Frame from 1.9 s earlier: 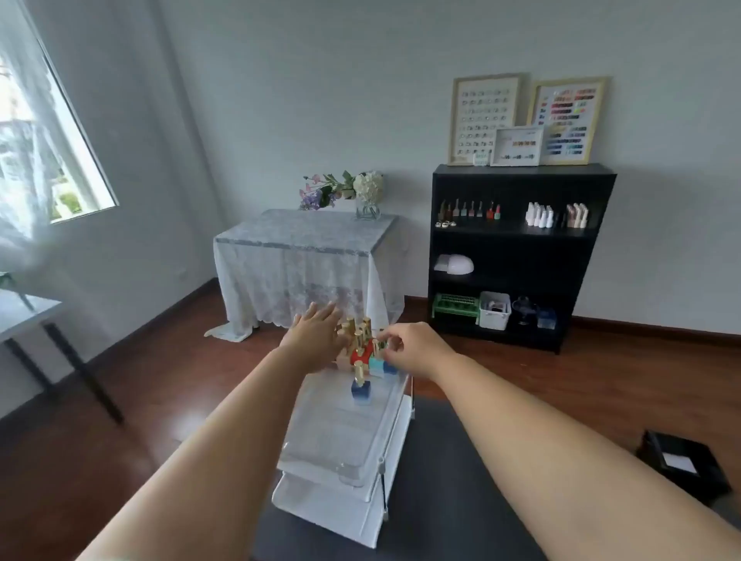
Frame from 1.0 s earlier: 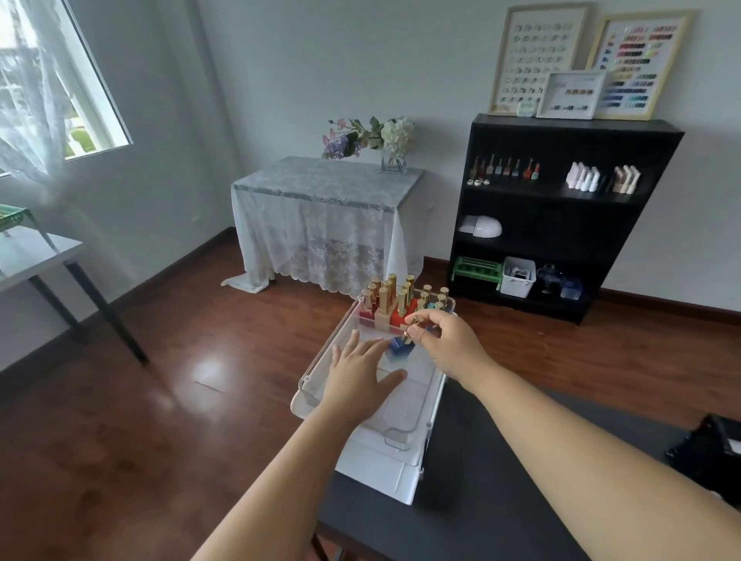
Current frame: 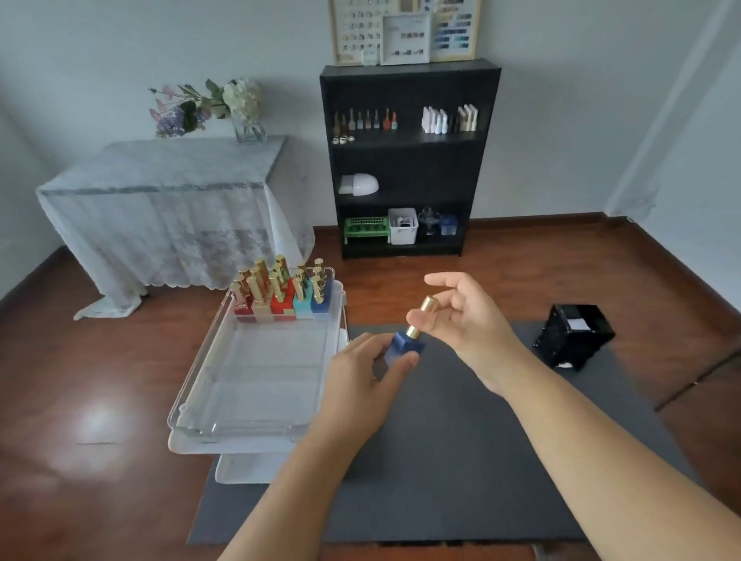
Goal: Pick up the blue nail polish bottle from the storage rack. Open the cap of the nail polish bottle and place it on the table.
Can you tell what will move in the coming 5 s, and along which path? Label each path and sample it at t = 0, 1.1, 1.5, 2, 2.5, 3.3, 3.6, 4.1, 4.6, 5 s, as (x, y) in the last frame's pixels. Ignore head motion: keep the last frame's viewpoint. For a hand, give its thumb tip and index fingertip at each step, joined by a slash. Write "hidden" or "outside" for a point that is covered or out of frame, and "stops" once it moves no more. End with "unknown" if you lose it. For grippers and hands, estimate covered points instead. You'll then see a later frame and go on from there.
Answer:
blue nail polish bottle: (404, 346) (439, 372) (446, 371) (465, 354) (469, 351) (448, 367) (445, 382) (447, 387) (465, 360) (522, 345)
gold nail polish cap with brush: (423, 316) (464, 351) (469, 352) (488, 333) (502, 318) (475, 356) (473, 383) (472, 394) stops
left hand: (410, 352)/(409, 354) (445, 378)/(442, 367) (451, 376)/(446, 364) (469, 360)/(464, 354) (474, 355)/(467, 348) (454, 371)/(444, 378) (449, 387)/(444, 382) (454, 392)/(444, 387) (471, 365)/(460, 360) (527, 352)/(520, 343)
right hand: (407, 314)/(421, 278) (459, 343)/(457, 343) (479, 352)/(465, 344) (508, 332)/(490, 327) (519, 316)/(503, 311) (475, 367)/(475, 357) (473, 394)/(473, 387) (471, 404)/(469, 395) (520, 385)/(510, 357) (591, 315)/(581, 317)

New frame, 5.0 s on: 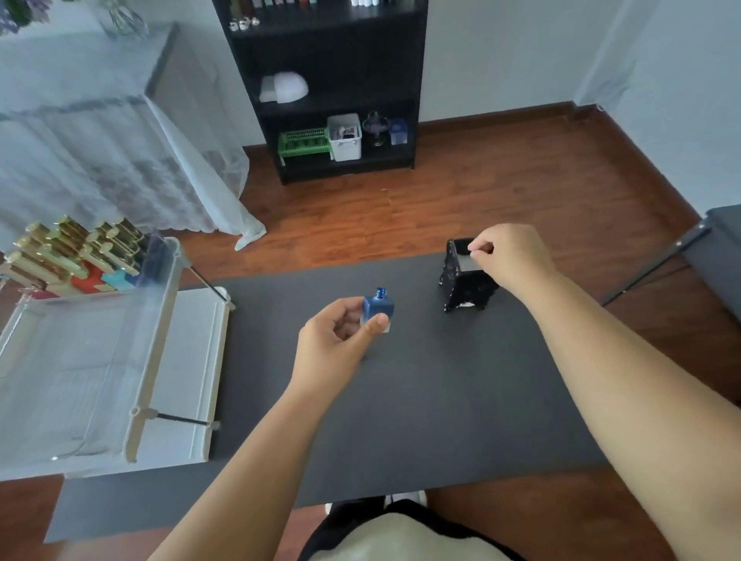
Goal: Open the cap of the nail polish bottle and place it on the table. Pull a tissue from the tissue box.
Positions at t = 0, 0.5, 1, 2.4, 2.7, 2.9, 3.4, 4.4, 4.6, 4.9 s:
white tissue: (468, 263) hidden hidden (463, 254) (464, 256) (464, 255) (464, 250) (458, 251) stops
right hand: (485, 252)/(475, 254) (492, 253)/(474, 258) (485, 255)/(477, 264) (469, 262)/(464, 256) (477, 259)/(468, 257) (479, 257)/(468, 258) (478, 250)/(472, 257) (473, 255)/(460, 234) (471, 255)/(467, 245) (470, 258)/(460, 253)

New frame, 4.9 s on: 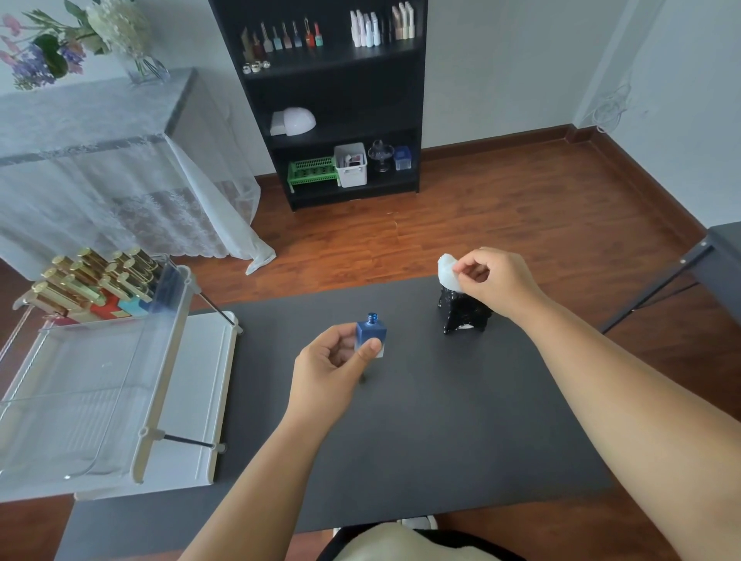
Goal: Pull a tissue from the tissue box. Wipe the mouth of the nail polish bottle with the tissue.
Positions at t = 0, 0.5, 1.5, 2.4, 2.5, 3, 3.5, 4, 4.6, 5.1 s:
blue nail polish bottle: (372, 333) (370, 331) (375, 331) (368, 334) (364, 336) (366, 345) (355, 340) (353, 343) (365, 374) (348, 351)
white tissue: (449, 272) (452, 274) (487, 263) (395, 311) (394, 311) (377, 311) (363, 315) (363, 318) (367, 355) (356, 321)
left hand: (374, 342)/(370, 329) (373, 338)/(370, 326) (379, 336)/(375, 325) (373, 344)/(372, 330) (370, 345)/(368, 332) (373, 353)/(369, 337) (365, 345)/(358, 330) (372, 346)/(365, 335) (366, 383)/(378, 363) (354, 355)/(344, 353)
right hand: (465, 281)/(454, 276) (462, 273)/(456, 272) (493, 269)/(466, 258) (403, 317)/(395, 308) (401, 316)/(398, 306) (377, 314)/(378, 286) (391, 305)/(376, 275) (362, 336)/(364, 317) (365, 366)/(361, 355) (348, 323)/(353, 332)

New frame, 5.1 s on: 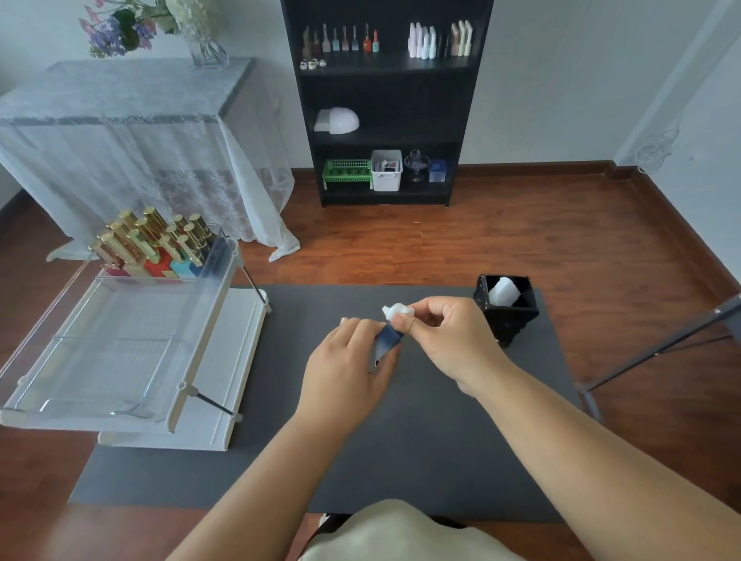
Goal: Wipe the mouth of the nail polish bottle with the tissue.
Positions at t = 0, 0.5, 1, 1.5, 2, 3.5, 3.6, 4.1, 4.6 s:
blue nail polish bottle: (387, 340) (397, 349) (400, 330) (402, 335) (398, 334) (388, 335) (384, 337) (391, 362) (389, 326)
white tissue: (398, 312) (398, 326) (411, 297) (413, 315) (414, 319) (395, 324) (390, 327) (369, 370) (381, 329)
left hand: (392, 345)/(382, 341) (401, 355)/(401, 346) (401, 337)/(404, 327) (410, 345)/(408, 332) (386, 338)/(382, 320) (393, 346)/(386, 331) (390, 348)/(383, 330) (391, 370)/(391, 350) (389, 332)/(379, 317)
right hand: (390, 313)/(394, 322) (399, 331)/(399, 330) (428, 296)/(421, 311) (421, 320)/(410, 317) (404, 311)/(415, 329) (395, 313)/(397, 321) (393, 316)/(393, 322) (397, 347)/(396, 349) (403, 306)/(409, 325)

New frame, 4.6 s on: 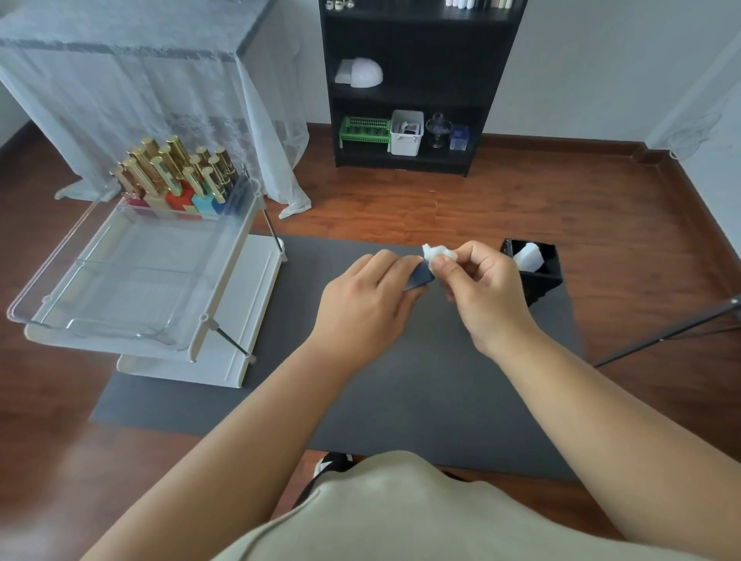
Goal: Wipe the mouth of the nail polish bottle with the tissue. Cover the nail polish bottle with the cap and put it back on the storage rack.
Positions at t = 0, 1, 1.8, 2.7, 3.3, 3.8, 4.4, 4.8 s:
blue nail polish bottle: (418, 275) (400, 274) (391, 317) (362, 323) (357, 308) (364, 300) (363, 303) (364, 309)
gold nail polish cap with brush: (404, 317) (404, 317) hidden (395, 319) (411, 272) (405, 251) (399, 256) (389, 271)
white tissue: (438, 254) (443, 299) (431, 362) stops
left hand: (417, 281)/(408, 265) (407, 278)/(404, 271) (395, 321)/(389, 312) (368, 325)/(363, 316) (364, 312)/(361, 302) (367, 306)/(367, 289) (365, 309)/(362, 293) (368, 315)/(364, 295)
right hand: (434, 256)/(439, 274) (449, 307)/(434, 309) (460, 366)/(443, 358) (389, 338)/(387, 320) (416, 290)/(404, 269) (427, 258)/(403, 245) (421, 256)/(395, 249) (415, 264)/(383, 260)

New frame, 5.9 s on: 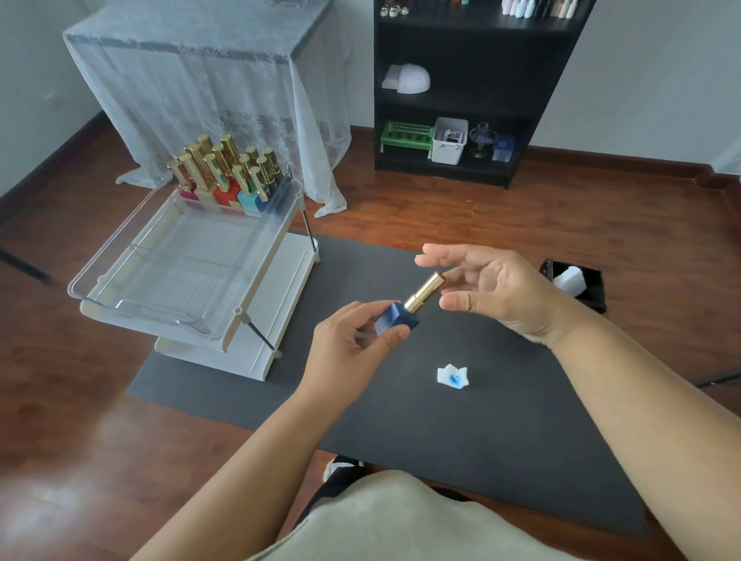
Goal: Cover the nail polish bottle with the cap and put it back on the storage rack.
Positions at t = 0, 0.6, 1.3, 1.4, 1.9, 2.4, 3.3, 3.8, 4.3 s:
blue nail polish bottle: (396, 319) (402, 322) (400, 326) (399, 326) (393, 330) (383, 317) (315, 296) (241, 249) (228, 214)
gold nail polish cap with brush: (425, 293) (431, 296) (429, 302) (427, 302) (421, 306) (412, 294) (332, 271) (253, 214) (234, 190)
left hand: (403, 328)/(401, 306) (410, 329)/(410, 306) (408, 336)/(405, 312) (406, 336)/(403, 312) (400, 337)/(400, 313) (390, 325)/(391, 303) (317, 305)/(321, 283) (261, 264)/(246, 249) (207, 267)/(228, 253)
right hand: (441, 305)/(423, 257) (437, 299)/(428, 268) (431, 305)/(431, 277) (436, 308)/(430, 268) (427, 313)/(422, 275) (419, 291)/(414, 260) (318, 270)/(322, 246) (238, 207)/(232, 193) (223, 193)/(230, 185)

